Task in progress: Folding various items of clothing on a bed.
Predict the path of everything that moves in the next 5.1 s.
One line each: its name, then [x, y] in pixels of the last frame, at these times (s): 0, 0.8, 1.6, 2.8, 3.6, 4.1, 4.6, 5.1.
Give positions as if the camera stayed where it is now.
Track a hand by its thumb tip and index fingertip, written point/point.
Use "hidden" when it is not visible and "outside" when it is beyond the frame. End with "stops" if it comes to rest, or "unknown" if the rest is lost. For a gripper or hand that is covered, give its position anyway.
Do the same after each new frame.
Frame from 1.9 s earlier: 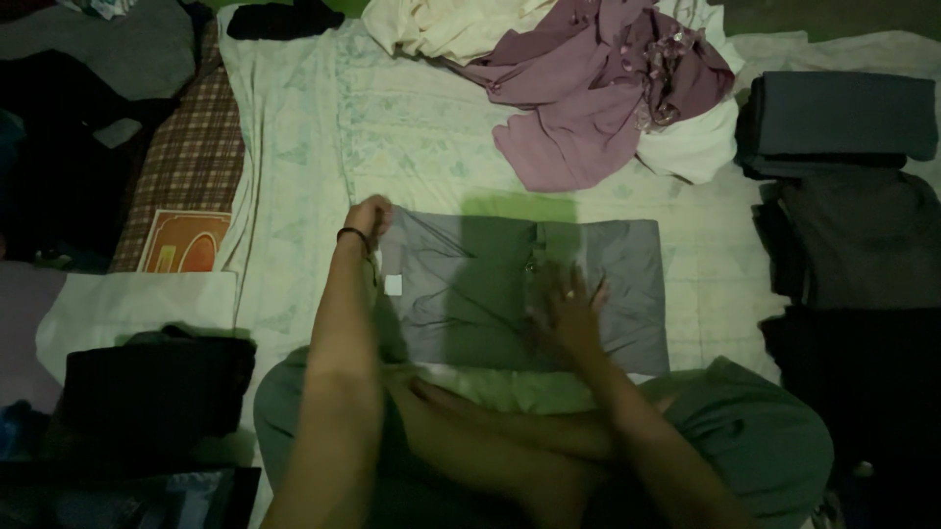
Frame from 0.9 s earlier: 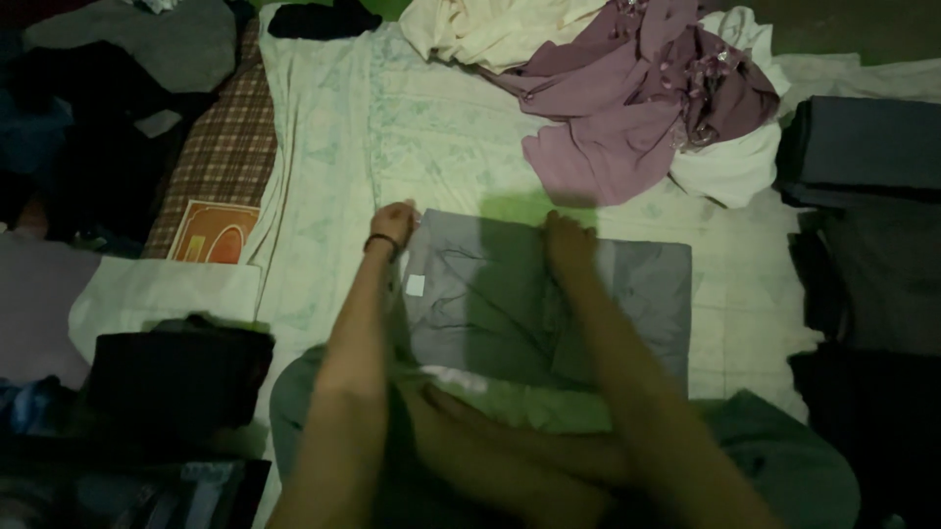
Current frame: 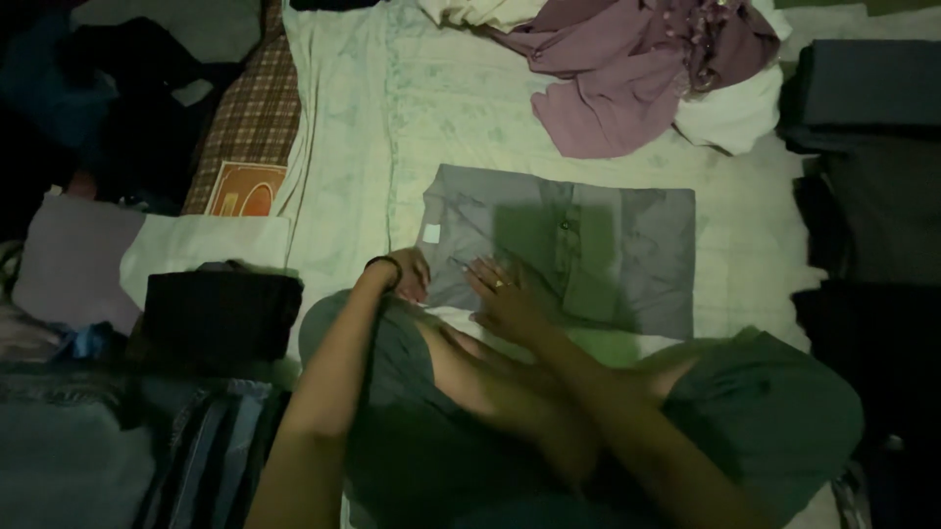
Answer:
gray garment: [559, 253] [547, 249] [591, 252] [551, 258] [545, 243] stops
left hand: [424, 299]/[425, 291] [500, 256]/[491, 223] [601, 272]/[599, 214] [498, 240]/[494, 230] [508, 226]/[489, 193] [522, 220]/[507, 185] [531, 251]/[501, 223] [463, 230]/[453, 223]
right hand: [474, 318]/[467, 272] [660, 246]/[683, 231] [713, 252]/[705, 242] [623, 248]/[619, 243] [575, 249]/[596, 214] [568, 218]/[588, 189] [553, 255]/[569, 222] [598, 236]/[596, 237]

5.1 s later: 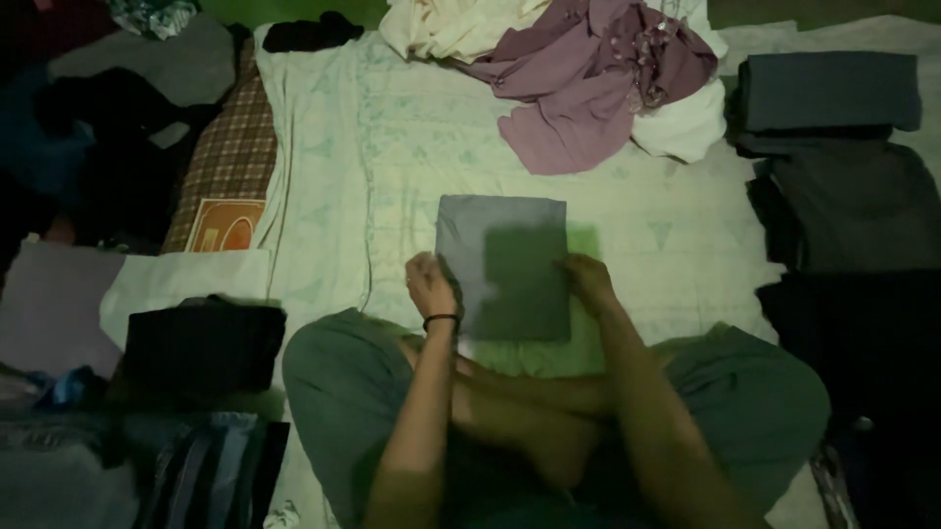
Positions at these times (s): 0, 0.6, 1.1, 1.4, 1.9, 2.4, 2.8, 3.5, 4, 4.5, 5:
gray garment: [503, 269] [538, 178] [547, 279] [551, 276] [551, 276] [558, 270] [681, 238] outside outside outside outside
left hand: [428, 259]/[419, 253] [471, 204]/[516, 203] [437, 235]/[483, 244] [513, 262]/[498, 244] [481, 267]/[456, 265] [501, 269]/[501, 276] [598, 226]/[612, 213] outside outside [908, 489]/[887, 396] [659, 248]/[630, 198]
right hand: [564, 258]/[562, 258] [559, 198]/[542, 174] [544, 334]/[526, 303] [549, 307]/[554, 271] [642, 255]/[647, 250] [606, 268]/[595, 272] [741, 257]/[734, 240] outside outside outside [782, 239]/[774, 235]

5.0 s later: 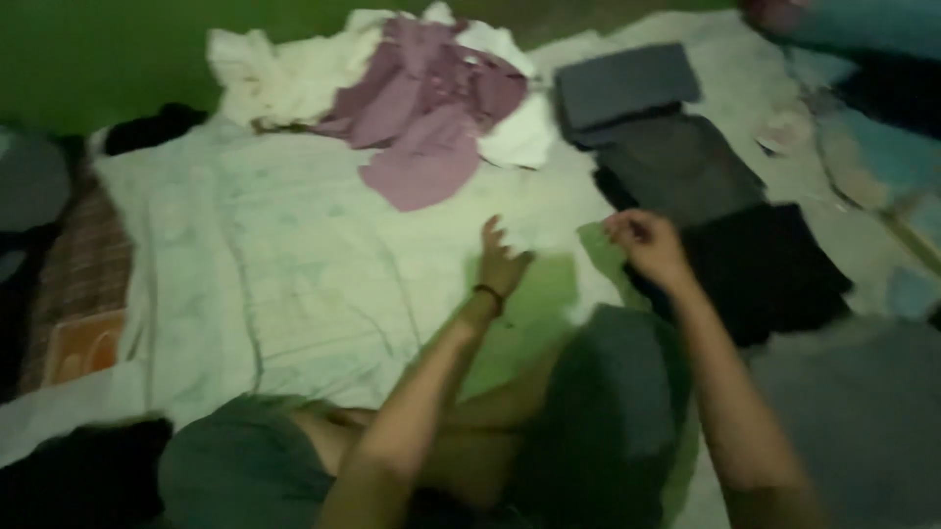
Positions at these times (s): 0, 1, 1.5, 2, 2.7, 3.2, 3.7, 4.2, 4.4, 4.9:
cream long-sleeved shirt: [287, 76] [308, 81] [294, 73] [329, 160] [378, 280] [400, 297] [457, 295] [450, 301] [447, 307] [428, 324]
left hand: [531, 257]/[495, 218] [312, 243]/[275, 227] [309, 248]/[288, 236] [228, 190]/[233, 182] [278, 307]/[307, 286] [271, 313]/[282, 303] [226, 314]/[224, 315] [331, 321]/[326, 331] [334, 324]/[326, 329] [256, 320]/[260, 316]
right hand: [617, 226]/[611, 225] [352, 140]/[336, 73] [318, 23]/[323, 5] unknown

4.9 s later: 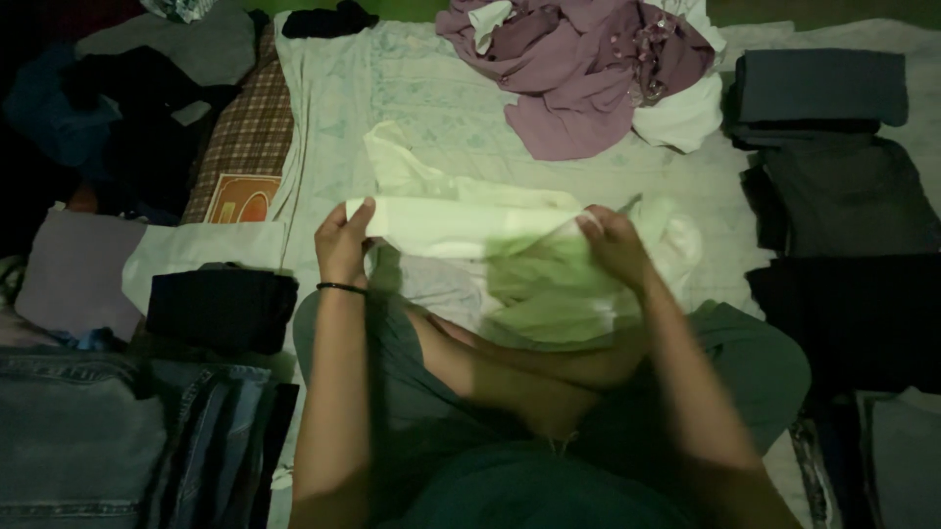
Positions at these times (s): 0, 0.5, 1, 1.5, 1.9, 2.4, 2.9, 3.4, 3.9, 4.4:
cream long-sleeved shirt: [522, 250] [521, 248] [533, 252] [552, 249] [555, 178] [551, 246] [548, 273] [532, 270] [529, 253] [508, 249]
left hand: [370, 201]/[374, 200] [421, 173]/[415, 188] [496, 232]/[490, 217] [474, 214]/[464, 192] [383, 41]/[380, 29] [421, 150]/[409, 127] [494, 225]/[474, 206] [391, 226]/[380, 212] [339, 214]/[334, 200] [296, 179]/[315, 170]
right hand: [585, 221]/[583, 223] [593, 199]/[597, 185] [553, 230]/[551, 217] [665, 191]/[655, 182] [731, 100]/[745, 126] [674, 205]/[677, 208] [609, 233]/[592, 198] [678, 242]/[674, 232] [798, 183]/[819, 164] [595, 225]/[607, 212]

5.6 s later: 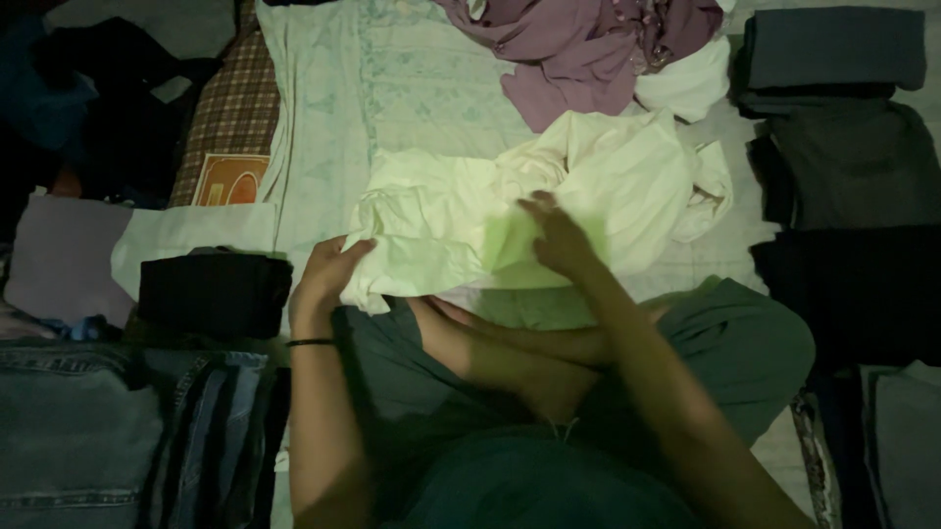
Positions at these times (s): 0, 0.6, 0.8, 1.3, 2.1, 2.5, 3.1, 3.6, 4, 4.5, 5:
cream long-sleeved shirt: [529, 209] [521, 212] [525, 218] [520, 232] [520, 233] [517, 231] [503, 243] [493, 240] [498, 243] [510, 252] [503, 250]
left hand: [369, 244]/[373, 243] [466, 302]/[452, 239] [471, 304]/[485, 277] [456, 337]/[471, 313] [348, 227]/[353, 215] [445, 233]/[430, 164] [472, 227]/[462, 214] [447, 275]/[443, 249] [502, 253]/[513, 190] [533, 247]/[559, 209] [516, 225]/[509, 215]
right hand: [540, 241]/[527, 204] [514, 291]/[519, 275] [513, 308]/[514, 289] [597, 276]/[593, 262] [660, 267]/[657, 242] [642, 177]/[643, 184] [614, 247]/[617, 220] [547, 257]/[550, 248] [555, 237]/[553, 238] [582, 243]/[582, 233] [584, 247]/[588, 226]

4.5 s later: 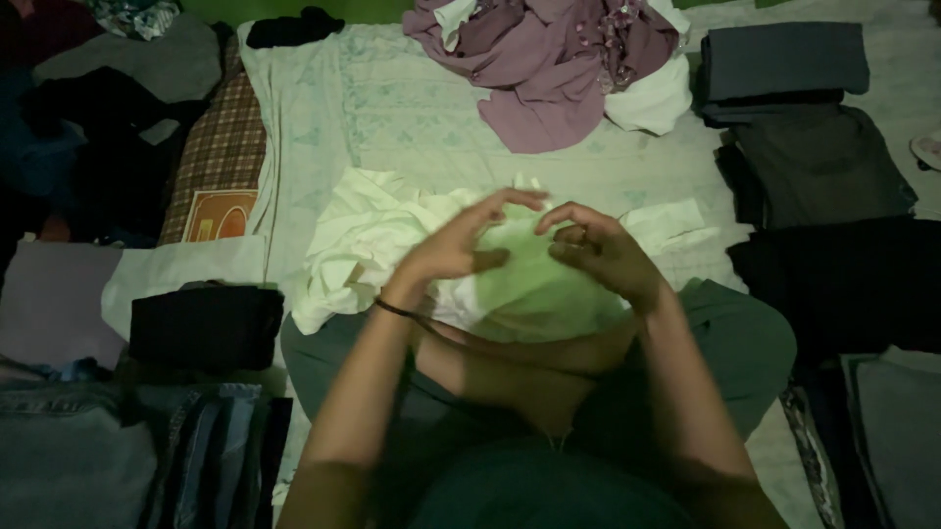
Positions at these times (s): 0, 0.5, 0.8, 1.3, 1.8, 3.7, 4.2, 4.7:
cream long-sleeved shirt: [485, 262] [479, 260] [493, 260] [511, 250] [485, 263] [535, 217] [491, 120] [463, 26]
left hand: [506, 255]/[528, 218] [488, 235]/[481, 226] [417, 208]/[407, 214] [380, 205]/[369, 192] [377, 216]/[370, 208] [256, 148]/[263, 156] [297, 62]/[337, 64] [261, 81]/[254, 49]
right hand: [553, 249]/[552, 239] [557, 253]/[560, 233] [605, 214]/[608, 209] [667, 186]/[675, 172] [586, 257]/[594, 273] [914, 123]/[919, 110] unknown

